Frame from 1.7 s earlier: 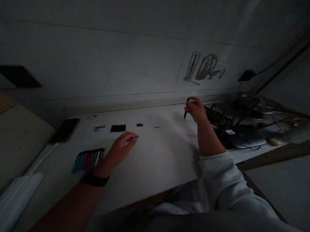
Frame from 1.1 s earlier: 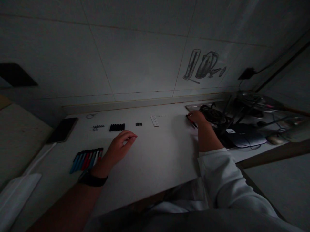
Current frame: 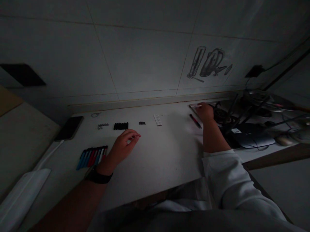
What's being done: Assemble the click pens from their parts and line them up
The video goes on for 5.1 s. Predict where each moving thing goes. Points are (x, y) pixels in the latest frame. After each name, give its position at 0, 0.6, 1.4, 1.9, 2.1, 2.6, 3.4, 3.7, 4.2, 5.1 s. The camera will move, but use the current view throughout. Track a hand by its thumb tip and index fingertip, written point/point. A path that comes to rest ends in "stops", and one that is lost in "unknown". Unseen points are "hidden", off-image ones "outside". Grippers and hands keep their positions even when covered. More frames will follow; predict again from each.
red pen barrel: (105, 153) (105, 153) (105, 153) (128, 147) (132, 142) (134, 135) (131, 132) (134, 135) stops
small white click piece: hidden hidden hidden hidden hidden hidden hidden hidden (173, 112) (142, 131)
left hand: (138, 137)/(140, 138) (124, 130)/(126, 127) (113, 142)/(108, 140) (134, 147)/(133, 147) (140, 144)/(138, 142) (139, 137)/(137, 131) (134, 132)/(132, 130) (136, 133)/(134, 132) (136, 133)/(135, 131) (140, 137)/(140, 135)
right hand: (197, 109)/(197, 106) (152, 128)/(147, 122) (148, 135)/(144, 134) (146, 137)/(141, 136) (143, 142)/(141, 139) (143, 139)/(142, 139) (166, 113)/(164, 111) (173, 115)/(171, 112) (173, 112)/(173, 112) (143, 131)/(142, 132)

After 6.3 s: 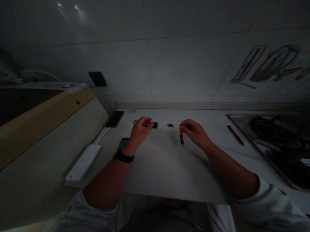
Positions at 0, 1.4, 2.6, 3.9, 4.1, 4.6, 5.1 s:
red pen barrel: (182, 135) (182, 151) stops
black pen grip section: hidden hidden (161, 128) (173, 130) (172, 131) stops
left hand: (151, 124)/(150, 120) (150, 124)/(148, 123) (151, 124)/(149, 123) (165, 132)/(163, 131) (166, 133)/(164, 132) (168, 134)/(165, 133) (168, 135)/(165, 134)
right hand: (180, 128)/(180, 127) (166, 128)/(162, 125) (163, 127)/(160, 126) (176, 131)/(175, 129) (175, 132)/(175, 130) (175, 133)/(174, 132) (175, 133)/(174, 134)

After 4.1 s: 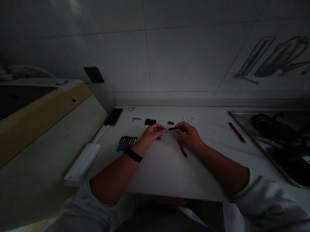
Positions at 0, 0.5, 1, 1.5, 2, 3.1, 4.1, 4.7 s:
black pen grip section: (172, 129) (171, 130) (172, 131) (171, 131) (172, 131) (171, 133) (158, 118) (160, 119)
left hand: (166, 131)/(164, 130) (168, 132)/(165, 131) (168, 133)/(165, 132) (168, 132)/(165, 132) (168, 132)/(165, 132) (170, 136)/(168, 133) (157, 121)/(157, 123) (159, 122)/(158, 124)
right hand: (176, 130)/(175, 128) (175, 131)/(175, 130) (175, 131)/(175, 132) (175, 133)/(174, 131) (174, 134)/(174, 130) (173, 135)/(172, 133) (172, 137)/(171, 133) (174, 123)/(174, 121)

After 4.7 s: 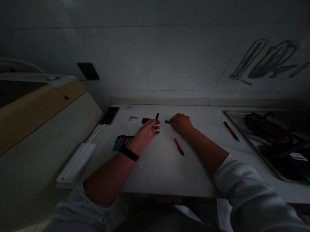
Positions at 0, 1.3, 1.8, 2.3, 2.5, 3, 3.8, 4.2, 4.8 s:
black pen grip section: (157, 117) (167, 127) (163, 123) (163, 122) (163, 123) (163, 123) (166, 129) (167, 131) (165, 127)
thin white ink refill: hidden hidden hidden hidden hidden (186, 127) (174, 128) (173, 131) (174, 124)
left hand: (156, 121)/(155, 122) (165, 130)/(163, 130) (162, 127)/(162, 128) (161, 126)/(160, 127) (161, 126)/(161, 127) (161, 126)/(160, 127) (163, 131)/(163, 130) (165, 133)/(165, 132) (163, 129)/(162, 128)
right hand: (171, 122)/(171, 120) (172, 124)/(173, 125) (187, 115)/(185, 115) (191, 125)/(188, 124) (193, 127)/(190, 126) (189, 130)/(187, 130) (177, 128)/(175, 129) (173, 131)/(171, 130) (179, 123)/(179, 124)

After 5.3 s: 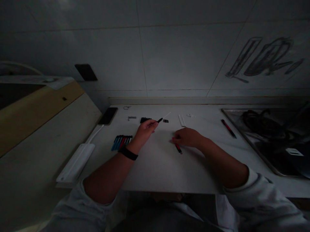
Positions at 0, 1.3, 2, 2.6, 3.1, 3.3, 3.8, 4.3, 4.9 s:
red pen barrel: (177, 146) (176, 125) (174, 127) (173, 128) stops
black pen grip section: (159, 121) (162, 127) (164, 128) stops
thin white ink refill: (167, 115) (168, 125) hidden hidden hidden hidden hidden hidden hidden
left hand: (157, 124)/(157, 124) (159, 128)/(159, 127) (161, 129)/(161, 130) (161, 129)/(161, 126) (161, 128)/(160, 130) (162, 131)/(161, 127) (162, 131)/(161, 127) (161, 129)/(161, 130) (161, 131)/(161, 131)
right hand: (172, 140)/(178, 141) (176, 125)/(174, 124) (172, 128)/(170, 127) (171, 129)/(170, 128) (171, 130)/(170, 129) stops

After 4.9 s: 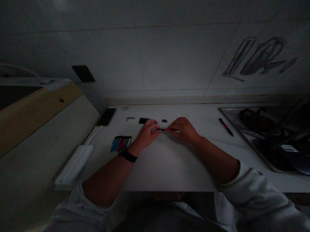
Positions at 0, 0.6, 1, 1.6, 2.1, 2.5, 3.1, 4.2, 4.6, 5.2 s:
red pen barrel: (170, 130) (171, 123) (184, 116) (186, 117) (186, 117) (193, 115) (225, 112) (221, 124) stops
black pen grip section: (162, 130) (165, 129) (183, 128) (185, 128) (186, 128) (192, 125) (222, 121) (215, 119) stops
right hand: (169, 131)/(168, 130) (175, 119)/(176, 118) (184, 112)/(184, 106) (185, 111)/(185, 107) (186, 111)/(186, 108) (193, 107)/(193, 104) (226, 105)/(227, 103) (216, 121)/(215, 118) (217, 122)/(217, 119) (223, 120)/(222, 119)

